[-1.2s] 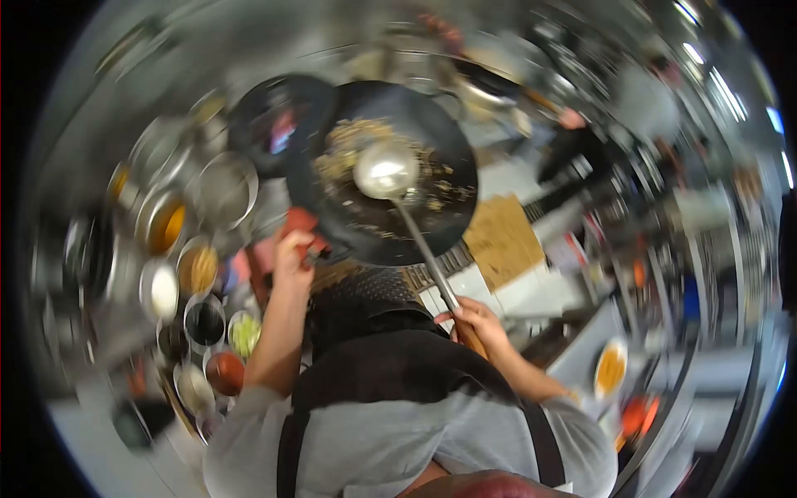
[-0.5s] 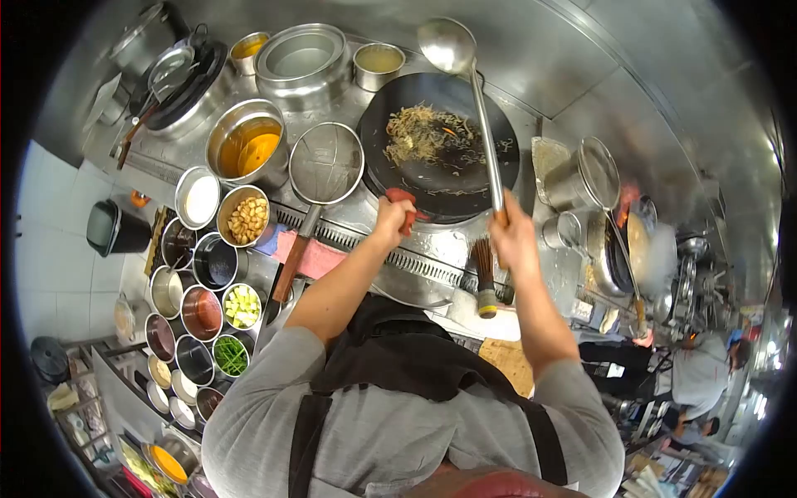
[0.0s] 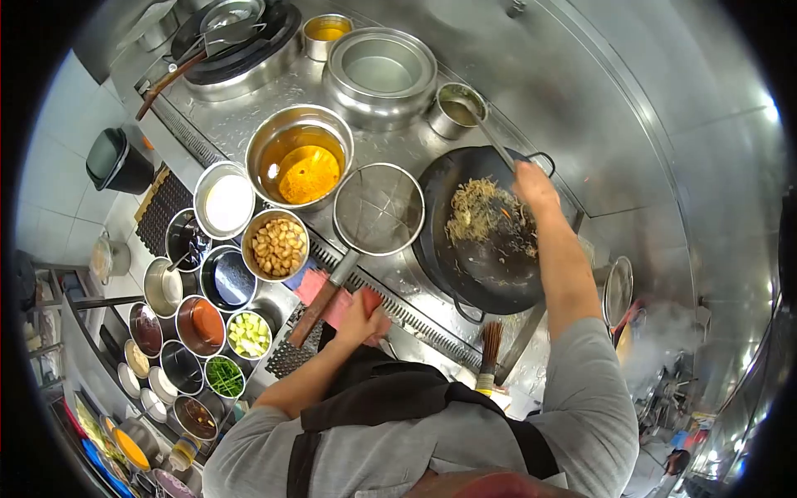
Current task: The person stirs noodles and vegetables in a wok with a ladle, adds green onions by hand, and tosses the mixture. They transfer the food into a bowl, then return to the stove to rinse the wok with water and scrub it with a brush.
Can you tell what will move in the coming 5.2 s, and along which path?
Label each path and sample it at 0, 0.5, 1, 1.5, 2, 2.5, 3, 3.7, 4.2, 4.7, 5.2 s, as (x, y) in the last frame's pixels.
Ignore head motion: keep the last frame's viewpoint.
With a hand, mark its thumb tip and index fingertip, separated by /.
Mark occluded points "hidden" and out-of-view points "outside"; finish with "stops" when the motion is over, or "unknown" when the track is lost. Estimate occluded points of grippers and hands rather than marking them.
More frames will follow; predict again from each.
steel ladle with wooden handle: (497, 146) (415, 89) (470, 107) (592, 295) (563, 327) (460, 107) (460, 117) (572, 297) (500, 321) (499, 333) (515, 322)
dark red cloth: (370, 303) (357, 307) (354, 303) (356, 299) (355, 309) stops
bamboo wok brush: (489, 357) (489, 357) (489, 357) (489, 357) (489, 357) (489, 357) (489, 357) (489, 357) (489, 357) (503, 355) (537, 264)
left hand: (384, 308)/(369, 291) (362, 316)/(348, 290) (363, 315)/(348, 291) (366, 313)/(353, 293) (361, 319)/(337, 296) (302, 324)/(293, 306) (342, 297)/(341, 275) (488, 333)/(490, 328) (486, 357)/(480, 342) (464, 382)/(456, 369) (470, 342)/(466, 328)
right hand: (522, 178)/(520, 169) (435, 125)/(438, 121) (496, 139)/(488, 142) (586, 335)/(584, 323) (556, 388)/(561, 368) (477, 160)/(482, 138) (486, 160)/(478, 154) (563, 345)/(567, 323) (504, 371)/(501, 355) (496, 372)/(505, 361) (544, 288)/(548, 269)

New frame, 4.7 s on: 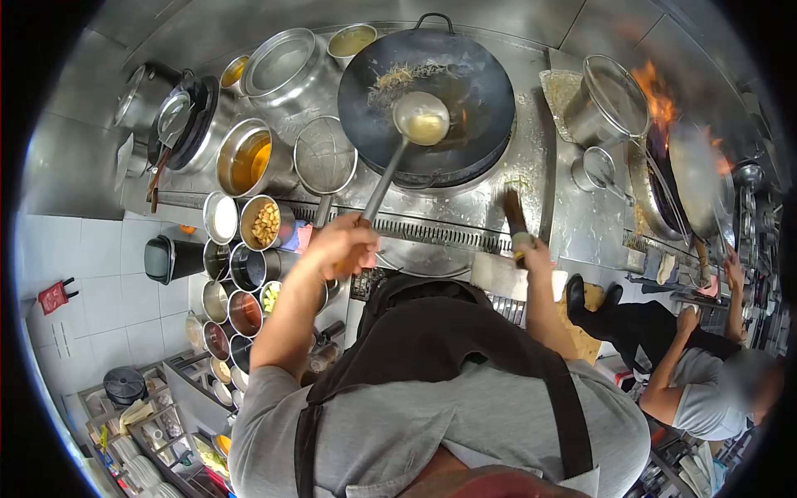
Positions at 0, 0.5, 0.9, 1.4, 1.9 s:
steel ladle with wooden handle: (389, 177) (364, 153) (353, 167) (392, 151) (514, 180)
bamboo wok brush: (517, 225) (452, 109) (464, 118) (510, 107) (576, 243)
left hand: (374, 237)/(373, 231) (315, 187)/(316, 180) (296, 236)/(306, 232) (353, 247)/(360, 241) (481, 231)/(476, 218)
right hand: (516, 246)/(528, 231) (473, 124)/(468, 106) (487, 132)/(486, 112) (529, 140)/(537, 128) (582, 270)/(590, 259)

